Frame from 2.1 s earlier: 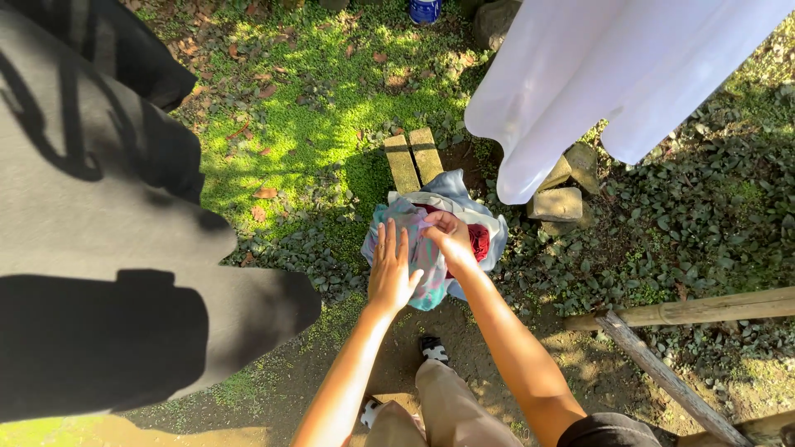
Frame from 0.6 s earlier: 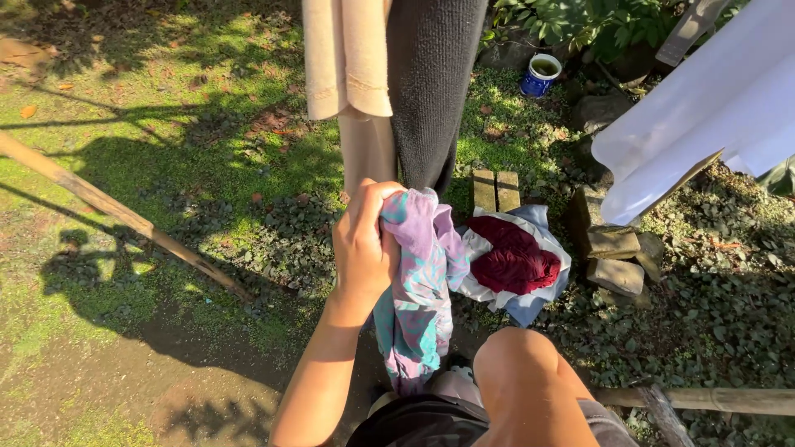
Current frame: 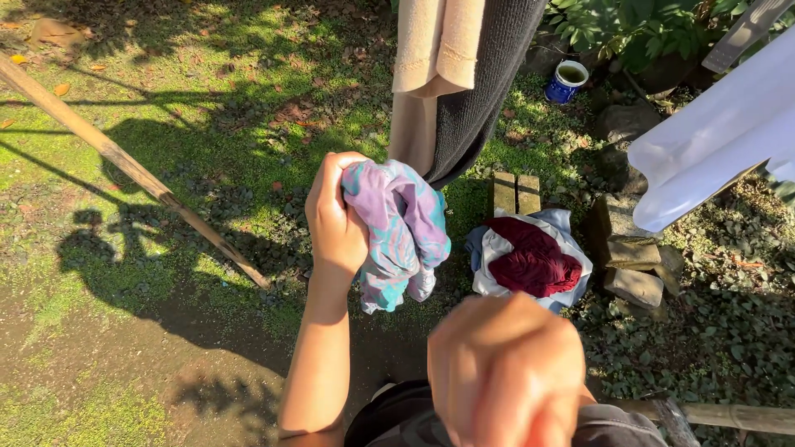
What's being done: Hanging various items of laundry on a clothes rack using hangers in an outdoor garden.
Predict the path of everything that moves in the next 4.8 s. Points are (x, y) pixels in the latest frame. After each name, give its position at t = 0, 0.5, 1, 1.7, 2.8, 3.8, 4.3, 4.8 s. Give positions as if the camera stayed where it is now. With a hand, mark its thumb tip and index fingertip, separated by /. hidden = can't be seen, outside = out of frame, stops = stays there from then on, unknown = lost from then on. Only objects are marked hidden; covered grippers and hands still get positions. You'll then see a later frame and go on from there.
purple and teal patterned shirt: (396, 230) (360, 254) (379, 262) (352, 226) (350, 236) (348, 236) (352, 262) (346, 229)
left hand: (366, 179)/(363, 163) (316, 196)/(314, 169) (347, 257)/(352, 213) (320, 186)/(323, 180) (290, 181)/(303, 168) (324, 205)/(331, 201) (357, 218)/(335, 177) (323, 205)/(332, 199)
right hand: (453, 312)/(448, 293) (378, 198)/(385, 207) (402, 160)/(383, 167) (368, 197)/(360, 193) (394, 152)/(381, 163) (362, 198)/(386, 188) (364, 206)/(378, 211) (364, 218)/(359, 188)

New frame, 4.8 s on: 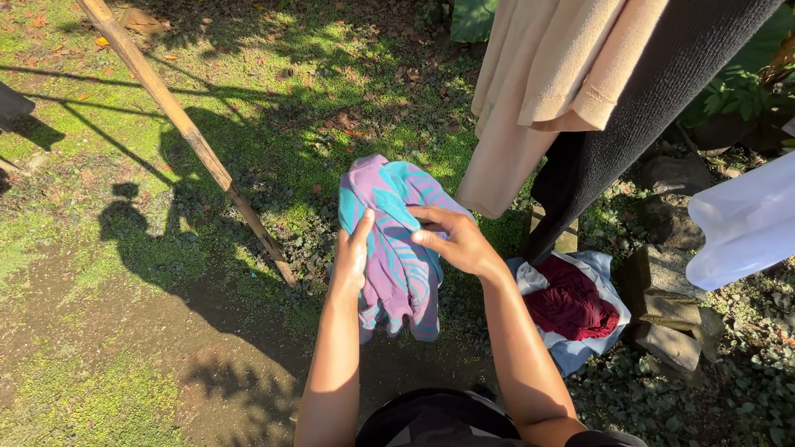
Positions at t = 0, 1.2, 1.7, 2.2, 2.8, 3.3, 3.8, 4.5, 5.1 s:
purple and teal patterned shirt: (395, 242) (392, 234) (424, 227) (424, 232) (433, 221) (423, 236) (379, 239) (402, 246) (401, 239)
left hand: (375, 216)/(382, 212) (339, 174)/(358, 168) (389, 186)/(364, 151) (365, 167)/(365, 158) (365, 166)/(368, 164) (355, 173)/(363, 170) (339, 169)/(346, 151) (370, 177)/(371, 149) (368, 181)/(375, 150)
right hand: (419, 234)/(415, 205) (429, 189)/(431, 162) (446, 114)/(429, 105) (445, 134)/(435, 127) (485, 114)/(470, 106) (453, 140)/(446, 131) (406, 193)/(391, 177) (421, 194)/(420, 175) (417, 212)/(415, 186)

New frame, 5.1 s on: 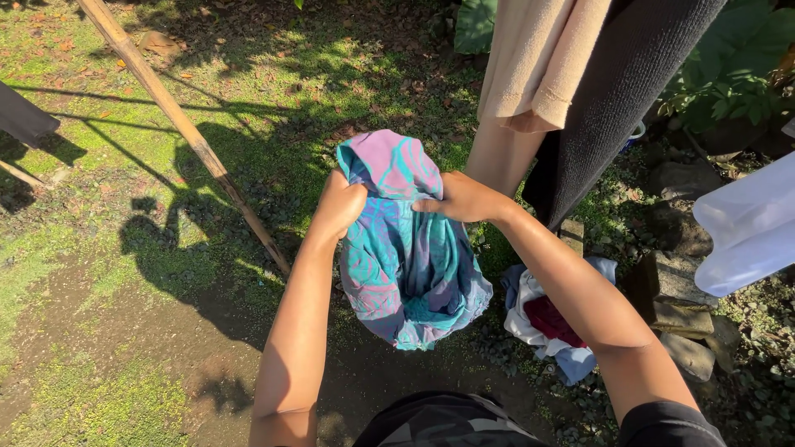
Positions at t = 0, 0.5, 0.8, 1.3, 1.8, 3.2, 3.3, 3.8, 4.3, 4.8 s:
purple and teal patterned shirt: (405, 242) (416, 245) (409, 230) (394, 241) (427, 234) (438, 223) (433, 218) (453, 214) (415, 248) (432, 217)
left hand: (371, 185)/(378, 154) (415, 196)/(415, 193) (396, 160)/(399, 153) (450, 241)/(443, 235) (417, 203)/(406, 185) (438, 205)/(430, 186) (438, 208)/(436, 194) (478, 264)/(488, 239) (338, 181)/(336, 160) (371, 169)/(374, 157)
right hand: (421, 215)/(419, 189) (423, 178)/(412, 152) (435, 176)/(427, 130) (401, 201)/(397, 191) (400, 189)/(400, 155) (479, 287)/(473, 250) (478, 299)/(472, 262) (410, 221)/(395, 180) (429, 222)/(409, 191) (466, 128)/(453, 119)

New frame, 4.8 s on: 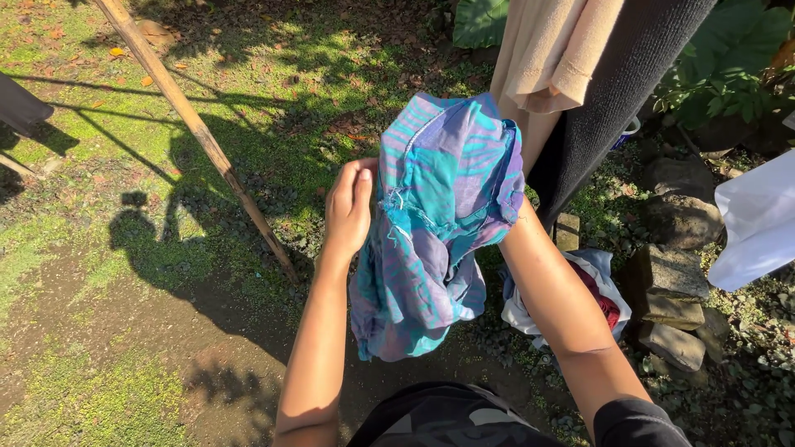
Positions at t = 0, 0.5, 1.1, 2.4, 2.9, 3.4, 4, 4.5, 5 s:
purple and teal patterned shirt: (431, 223) (423, 230) (440, 234) (455, 210) (431, 222) (459, 221) (455, 225) (459, 223) (485, 239)
left hand: (371, 175)/(375, 164) (374, 157)/(367, 157) (384, 159)/(371, 152) (419, 195)/(424, 188) (378, 173)/(384, 159) (441, 179)/(414, 132) (429, 127)/(392, 77) (440, 121)/(406, 70) (478, 142)/(455, 99)
right hand: (465, 137)/(452, 128) (436, 185)/(418, 168) (458, 170)/(453, 137) (446, 184)/(443, 159) (445, 169)/(433, 166) (457, 174)/(448, 167) (576, 116)/(580, 132) (598, 91)/(581, 103) (569, 91)/(544, 46)

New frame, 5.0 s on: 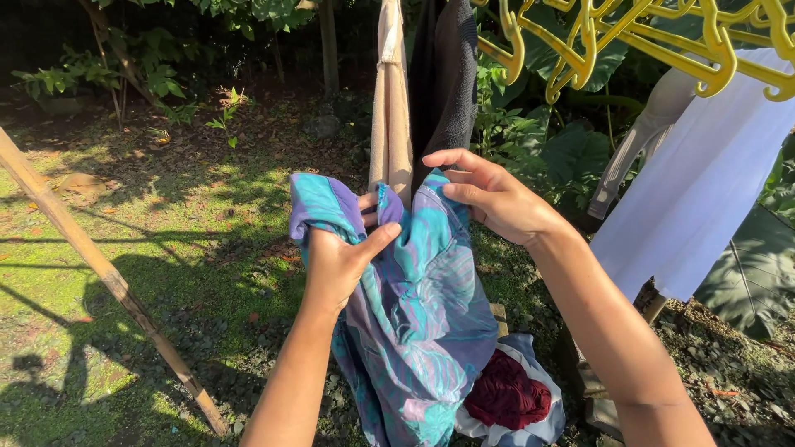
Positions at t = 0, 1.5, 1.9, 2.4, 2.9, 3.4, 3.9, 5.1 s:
purple and teal patterned shirt: (410, 304) (416, 295) (412, 297) (387, 304) (358, 306) (331, 318) (297, 310) (304, 329)
yellow plastic hanger: (499, 35) (458, 11) (496, 25) (526, 138) (382, 197) (386, 222) (382, 246) (331, 274)
left hand: (393, 229)/(373, 200) (404, 226)/(400, 222) (380, 206)/(379, 204) (360, 203)/(361, 198) (317, 202)/(321, 183) (311, 208)/(310, 187) (228, 191)/(229, 189) (245, 201)/(232, 194)
right hand: (447, 189)/(428, 162) (459, 36)/(456, 19) (487, 109)/(509, 59) (512, 224)/(500, 188) (415, 282)/(406, 263) (401, 288)/(381, 285) (382, 317)/(371, 299) (379, 313)/(365, 299)

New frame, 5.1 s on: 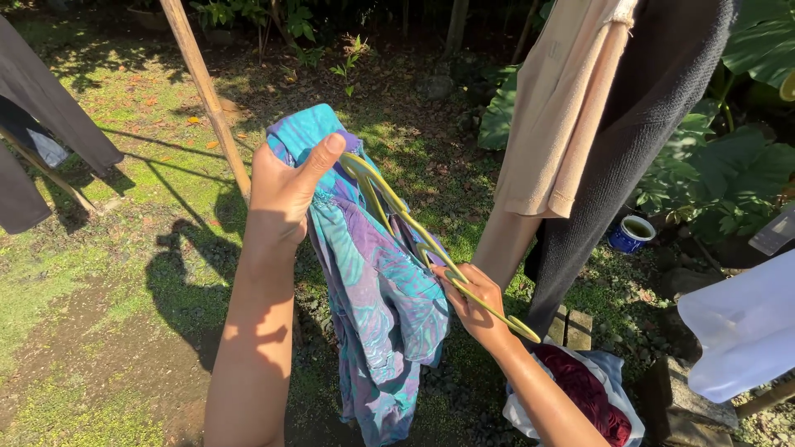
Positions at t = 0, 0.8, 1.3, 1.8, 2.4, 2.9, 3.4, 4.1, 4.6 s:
purple and teal patterned shirt: (373, 279) (371, 270) (367, 277) (396, 277) (428, 265) (464, 261) (451, 268) (407, 255) (391, 242)
yellow plastic hanger: (407, 232) (406, 231) (398, 236) (450, 208) (459, 142) (491, 110) (486, 127) (408, 106) (362, 77)
left hand: (344, 143)/(334, 134) (349, 148)/(333, 147) (319, 146)/(306, 145) (317, 152)/(312, 148) (298, 135)/(301, 156) (331, 133)/(316, 107) (393, 121)/(384, 116) (334, 106)/(320, 107) (301, 83)/(289, 88)
right hand: (444, 282)/(434, 264) (445, 281)/(437, 265) (438, 278)/(438, 272) (486, 242)/(485, 222) (498, 129)/(483, 134) (531, 89)/(526, 95) (524, 88)/(517, 101) (521, 164)/(511, 137) (577, 151)/(572, 164)

